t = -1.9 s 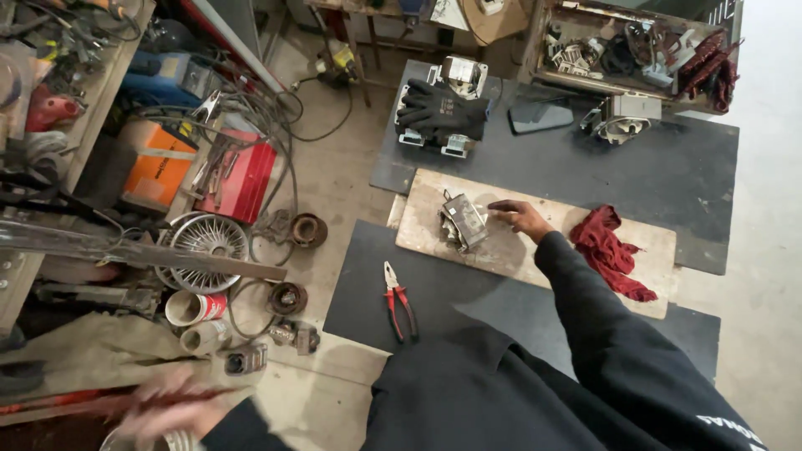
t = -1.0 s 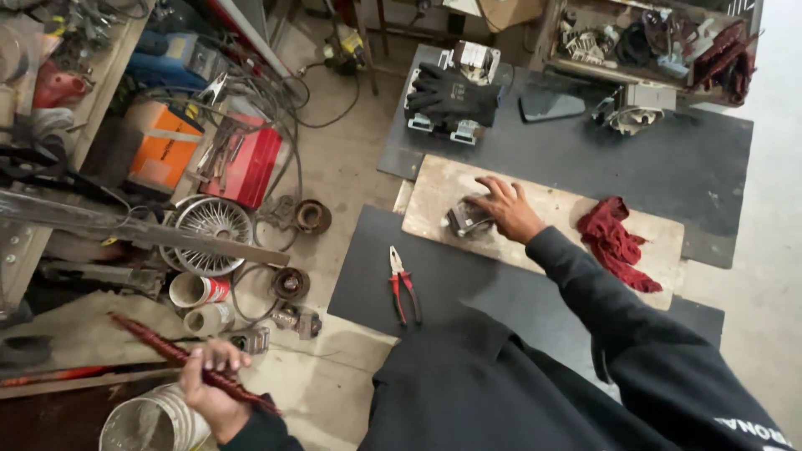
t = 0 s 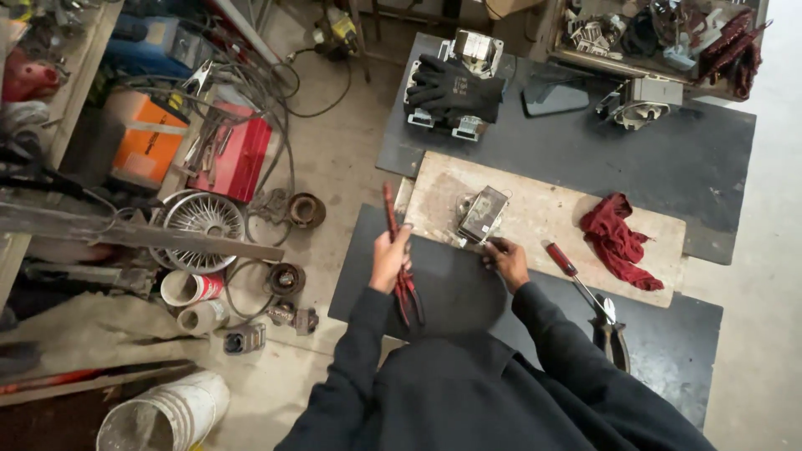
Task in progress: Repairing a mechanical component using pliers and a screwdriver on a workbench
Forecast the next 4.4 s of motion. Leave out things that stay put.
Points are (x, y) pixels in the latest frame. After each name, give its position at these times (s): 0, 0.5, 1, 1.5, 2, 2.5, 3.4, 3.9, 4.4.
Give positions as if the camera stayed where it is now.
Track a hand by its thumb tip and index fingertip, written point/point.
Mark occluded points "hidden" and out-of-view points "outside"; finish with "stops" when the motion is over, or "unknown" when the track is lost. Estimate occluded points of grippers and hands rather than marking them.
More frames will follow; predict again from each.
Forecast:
stick wound with copper wire: (397, 244) (440, 218) (430, 224) (431, 228) (432, 223) (424, 225) (431, 222) (426, 226) (436, 226)
left hand: (409, 225)/(408, 238) (457, 213)/(450, 223) (447, 221)/(442, 224) (449, 219)/(446, 222) (449, 220)/(448, 220) (442, 222)/(439, 224) (447, 216)/(443, 218) (444, 217)/(441, 219) (454, 223)/(450, 226)
right hand: (485, 244)/(486, 240) (492, 253)/(491, 249) (493, 259)/(492, 254) (482, 249)/(482, 247) (539, 263)/(542, 254) (567, 281)/(578, 265) (490, 249)/(495, 252) (484, 238)/(485, 240) (494, 237)/(492, 241)

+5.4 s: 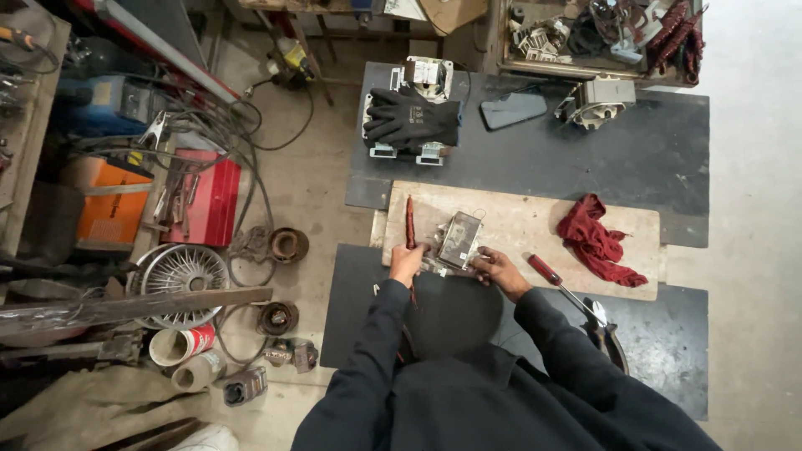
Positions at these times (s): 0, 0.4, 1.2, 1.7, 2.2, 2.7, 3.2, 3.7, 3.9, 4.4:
stick wound with copper wire: (411, 249) (407, 242) (398, 228) (393, 243) (403, 235) (377, 244) (384, 275) (391, 266) (400, 261) (416, 246)
left hand: (424, 248)/(423, 256) (423, 245)/(417, 254) (408, 228)/(402, 230) (407, 236)/(407, 240) (412, 232)/(413, 241) (390, 234)/(392, 244) (399, 274)/(395, 285) (407, 263)/(404, 275) (417, 257)/(413, 263) (426, 255)/(425, 255)
right hand: (471, 261)/(472, 255) (493, 252)/(502, 246) (447, 284)/(450, 220) (478, 270)/(476, 259) (505, 275)/(511, 271) (612, 326)/(627, 339) (565, 294)/(572, 278) (497, 270)/(498, 265) (475, 264)/(476, 257) (492, 266)/(491, 260)

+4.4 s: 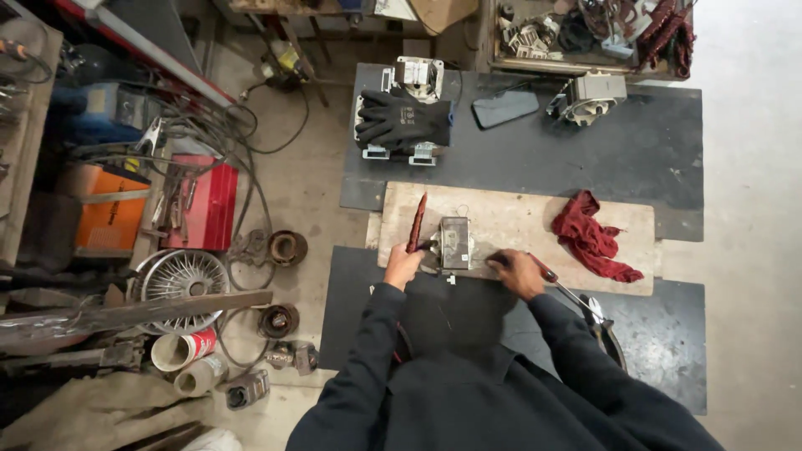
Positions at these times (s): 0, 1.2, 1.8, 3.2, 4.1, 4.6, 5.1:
stick wound with copper wire: (412, 244) (396, 258) (398, 250) (399, 255) (397, 259) (400, 261) (413, 260)
right hand: (489, 263)/(488, 257) (473, 258)/(475, 254) (539, 274)/(539, 264) (484, 262)/(480, 250) (481, 259)/(481, 254) (469, 262)/(470, 257) (480, 266)/(479, 263)

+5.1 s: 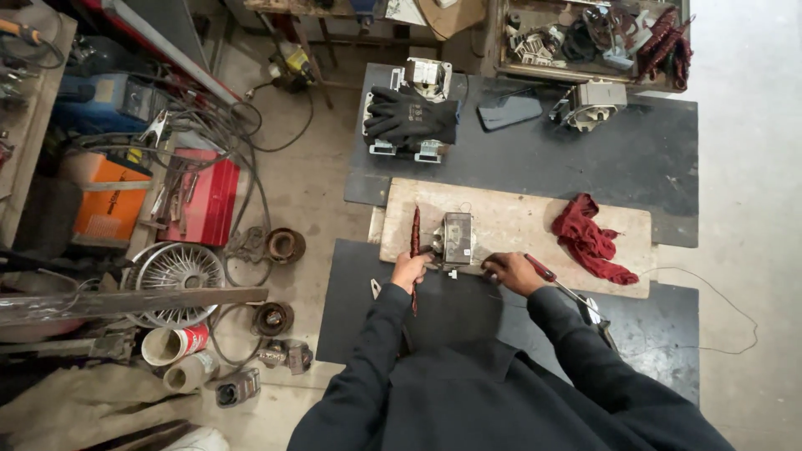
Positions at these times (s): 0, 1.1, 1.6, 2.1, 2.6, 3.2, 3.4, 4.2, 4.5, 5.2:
stick wound with copper wire: (415, 257) (416, 258) (415, 258) (391, 257) (404, 247) (394, 261) (402, 264) (414, 240) (398, 244) (415, 238)
left hand: (431, 258)/(429, 258) (438, 263)/(433, 260) (435, 259)/(431, 260) (412, 254)/(401, 248) (424, 237)/(419, 242) (413, 249)/(408, 257) (420, 252)/(416, 260) (431, 237)/(427, 238) (419, 244)/(414, 251) (430, 230)/(427, 234)
right hand: (482, 264)/(481, 262) (469, 257)/(471, 255) (468, 256)/(467, 257) (473, 260)/(473, 256) (489, 257)/(487, 255) (522, 274)/(522, 274) (501, 266)/(500, 264) (510, 269)/(498, 250) (522, 253)/(531, 255) (476, 248)/(475, 245)

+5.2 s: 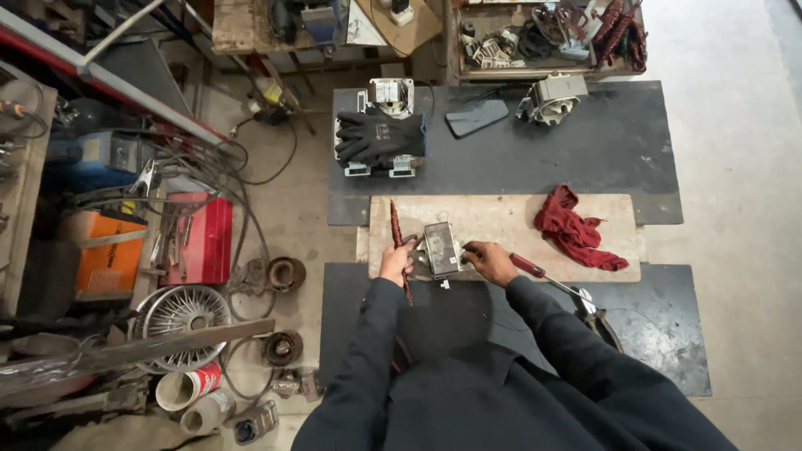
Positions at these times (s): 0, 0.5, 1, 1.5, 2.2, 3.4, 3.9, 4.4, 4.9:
stick wound with copper wire: (401, 252) (370, 262) (367, 291) (384, 271) (404, 266) (379, 275) (398, 267) (377, 278) (378, 274)
left hand: (414, 241)/(412, 246) (385, 248)/(385, 249) (383, 277)/(383, 286) (400, 261)/(398, 271) (420, 266)/(416, 271) (400, 268)/(397, 273) (416, 267)/(412, 270) (396, 278)/(395, 269) (396, 275)/(394, 264)
right hand: (463, 253)/(462, 250) (566, 283)/(574, 272) (507, 271)/(505, 257) (485, 267)/(483, 264) (464, 262)/(464, 258) (485, 266)/(484, 263) (466, 266)/(464, 261) (585, 292)/(587, 279) (480, 259)/(481, 248)

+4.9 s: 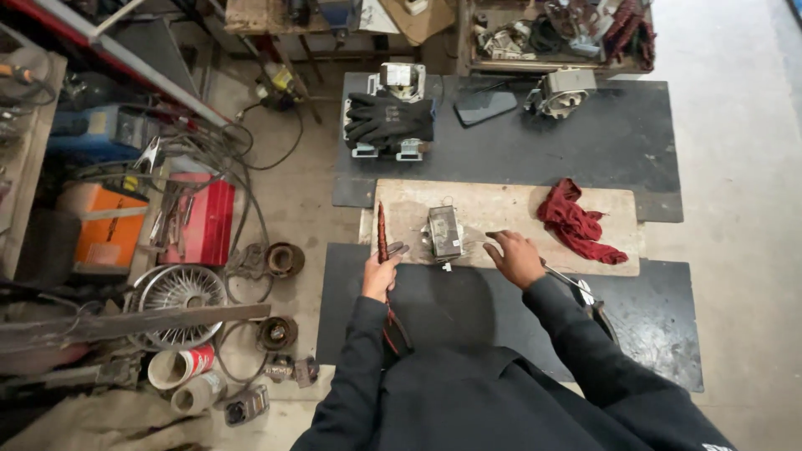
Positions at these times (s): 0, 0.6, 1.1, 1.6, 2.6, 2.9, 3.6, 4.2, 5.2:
stick wound with copper wire: (383, 254) (399, 251) (392, 254) (389, 267) (399, 249) (399, 244) (381, 273) (392, 265) (381, 258)
left hand: (401, 256)/(400, 246) (417, 248)/(413, 251) (414, 254)/(408, 252) (414, 266)/(405, 264) (418, 240)/(413, 243) (419, 240)/(414, 245) (402, 267)/(399, 262) (413, 256)/(408, 260) (403, 256)/(400, 248)
right hand: (485, 246)/(486, 236) (469, 255)/(473, 250) (558, 251)/(559, 235) (521, 239)/(517, 223) (462, 253)/(462, 248) (509, 252)/(505, 241) (472, 253)/(471, 239) (484, 255)/(484, 245) (612, 273)/(608, 260)

